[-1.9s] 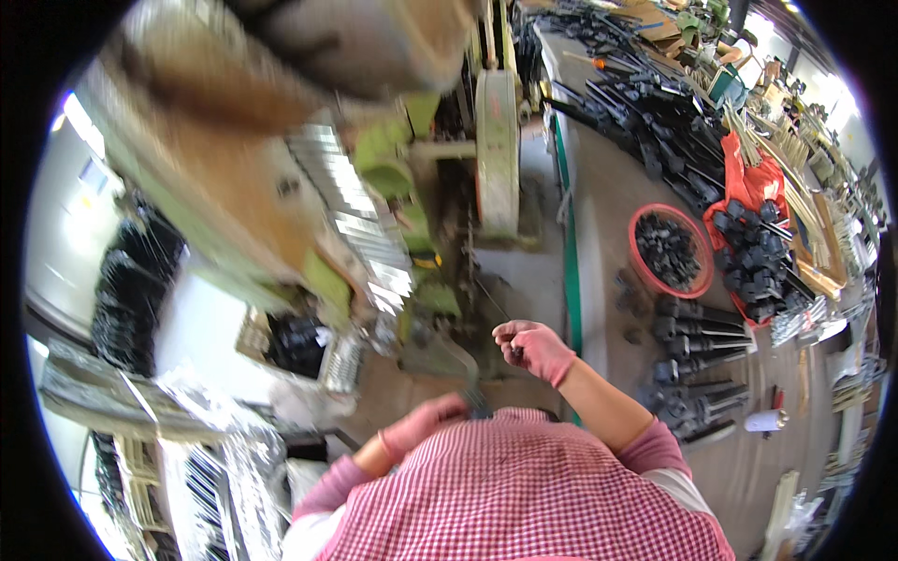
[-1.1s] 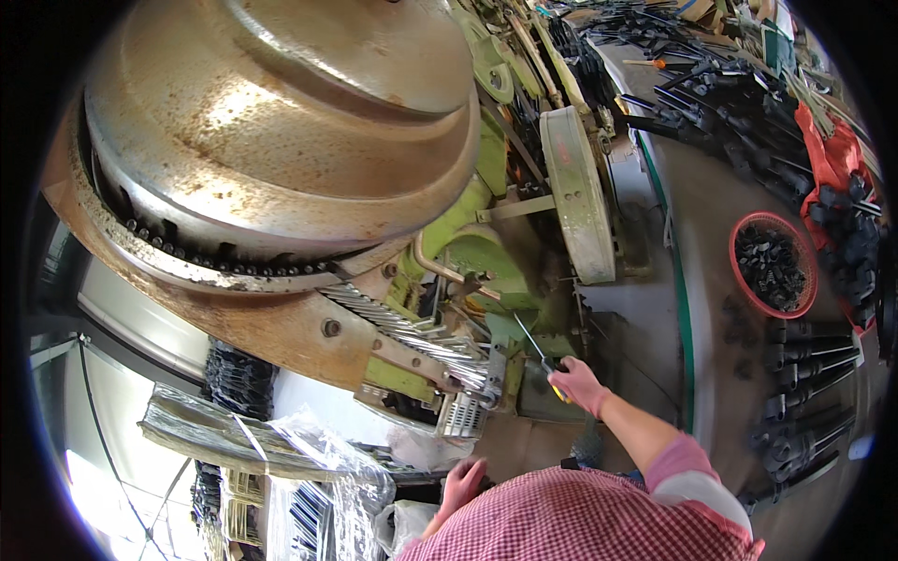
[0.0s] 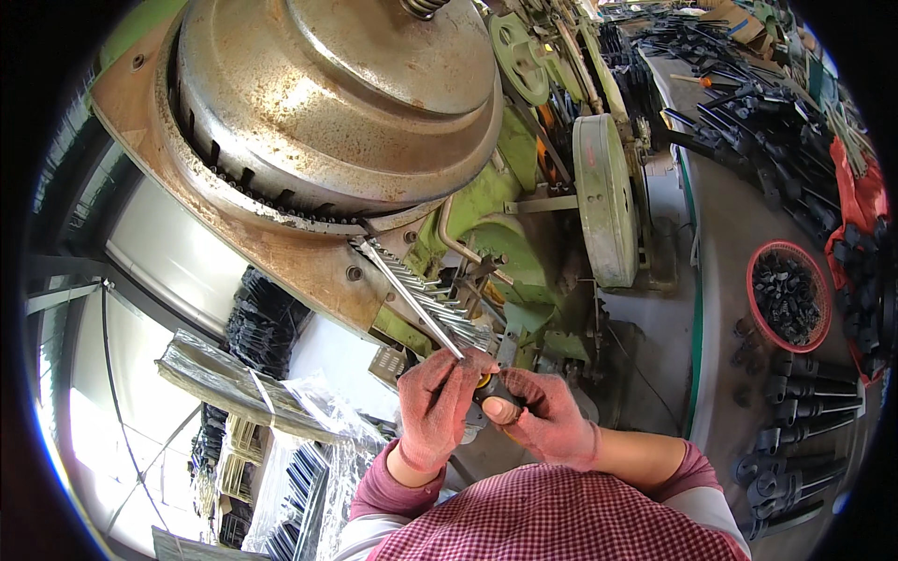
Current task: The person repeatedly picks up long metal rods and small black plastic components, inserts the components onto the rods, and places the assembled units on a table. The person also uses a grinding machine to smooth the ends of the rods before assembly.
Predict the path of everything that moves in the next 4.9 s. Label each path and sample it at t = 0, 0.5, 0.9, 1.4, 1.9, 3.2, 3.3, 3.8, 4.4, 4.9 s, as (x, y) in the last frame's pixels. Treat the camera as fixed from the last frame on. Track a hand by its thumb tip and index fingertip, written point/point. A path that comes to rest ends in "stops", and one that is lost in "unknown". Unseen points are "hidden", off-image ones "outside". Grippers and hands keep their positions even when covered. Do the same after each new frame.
screwdriver with black and yellow handle: (460, 358) (472, 364) (480, 366) (497, 366) (593, 367) (549, 309) stops
small black plastic clip: hidden hidden hidden hidden (530, 423) (716, 414) (743, 425) (733, 422) (742, 417) (742, 417)
small metal spring: hidden hidden hidden hidden hidden hidden hidden hidden (755, 476) (773, 468)
left hand: (471, 369)/(483, 367) (471, 376)/(487, 373) (473, 371)/(490, 371) (487, 374)/(503, 369) (526, 412)/(534, 410) (690, 426)/(702, 411) (719, 438)/(731, 422) (723, 419)/(728, 416) (779, 326)/(783, 324) (790, 320)/(788, 316)
right hand: (488, 401)/(495, 413) (488, 415)/(499, 424) (500, 412)/(517, 423) (504, 414)/(525, 399) (586, 401)/(591, 399) (723, 426)/(718, 418) (735, 443)/(730, 434) (744, 488)/(738, 482) (768, 473)/(765, 468) (783, 469)/(777, 468)

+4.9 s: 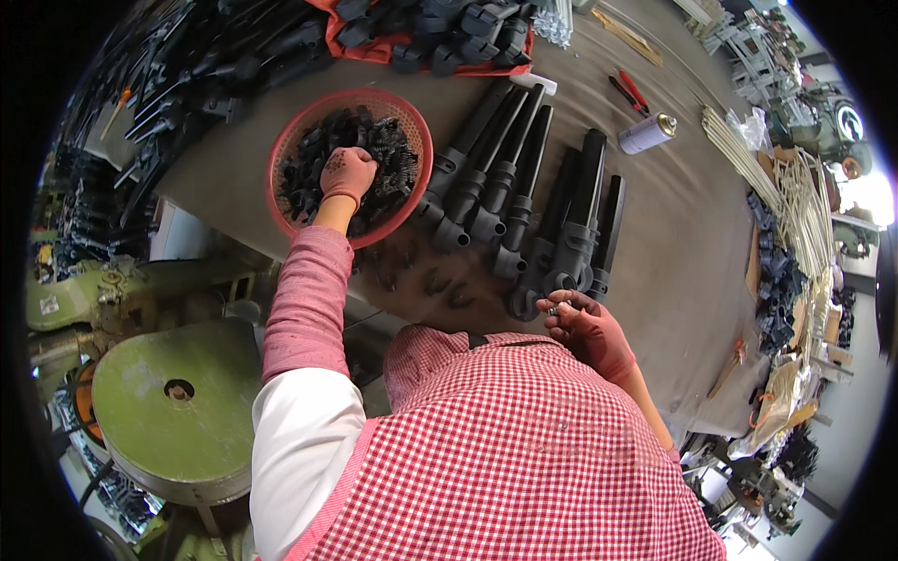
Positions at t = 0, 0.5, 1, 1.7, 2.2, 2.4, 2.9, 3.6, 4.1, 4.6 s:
small black plastic clip: hidden (492, 292) (554, 354) (534, 335) (545, 339) (539, 344) (484, 355) (411, 292) stops
small metal spring: (554, 310) (531, 305) (565, 360) (550, 339) hidden hidden hidden (542, 315) (545, 311) (530, 320)
left hand: (375, 162)/(369, 160) (491, 290)/(493, 287) (560, 362)/(562, 352) (539, 338)/(541, 329) (535, 349)/(539, 333) (528, 355)/(528, 348) (480, 361)/(484, 338) (412, 283)/(402, 271) (359, 146)/(352, 143) (526, 326)/(529, 311)
right hand: (564, 301)/(555, 298) (547, 308)/(534, 300) (570, 366)/(561, 362) (574, 323)/(558, 321) (550, 344)/(540, 332) (547, 350)/(537, 343) (512, 381)/(490, 354) (536, 316)/(531, 325) (556, 308)/(545, 308) (547, 317)/(529, 327)

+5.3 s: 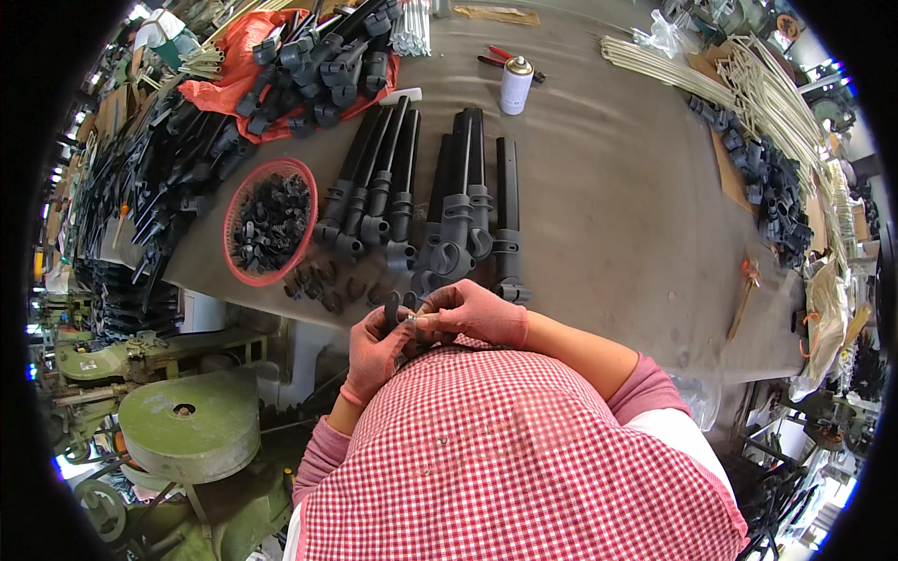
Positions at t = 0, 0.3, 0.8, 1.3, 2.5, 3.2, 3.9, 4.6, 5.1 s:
small black plastic clip: (391, 309) (389, 306) (389, 293) (412, 310) (390, 293) (347, 239) (408, 248) (612, 269) (540, 321)
small metal spring: (411, 318) (415, 313) (418, 307) hidden (418, 305) (395, 258) (415, 258) hidden hidden
black tube with plastic joint: (508, 219) (508, 219) (508, 219) (508, 219) (508, 219) (508, 219) (508, 219) (507, 208) (449, 337)
left hand: (408, 320)/(412, 316) (409, 316)/(416, 311) (410, 311)/(412, 300) (417, 322)/(411, 303) (403, 309)/(406, 302) (334, 254)/(354, 242) (401, 257)/(407, 256) (514, 229)/(495, 203) (432, 310)/(448, 273)
right hand: (419, 321)/(418, 328) (422, 309)/(425, 323) (427, 314)/(427, 317) (423, 305)/(423, 310) (423, 311)/(423, 304) (406, 262)/(403, 284) (413, 278)/(420, 253) (609, 287)/(601, 276) (557, 319)/(535, 315)

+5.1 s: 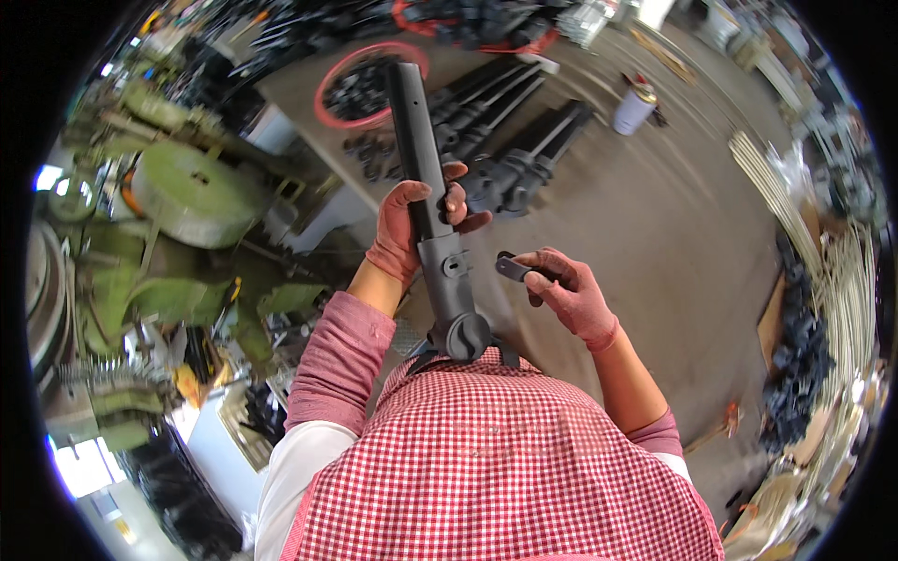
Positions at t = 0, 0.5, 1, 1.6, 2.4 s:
small black plastic clip: (516, 269) (312, 361) (272, 364) (249, 366) (221, 368)
black tube with plastic joint: (432, 213) (249, 346) (236, 374) (185, 386) (204, 386)
left hand: (435, 183)/(468, 171) (240, 312)/(274, 311) (220, 347)/(234, 348) (190, 377)/(194, 362) (200, 367)/(206, 362)
right hand: (531, 275)/(517, 264) (321, 350)/(322, 344) (279, 395)/(280, 357) (203, 385)/(219, 374) (234, 391)/(225, 362)

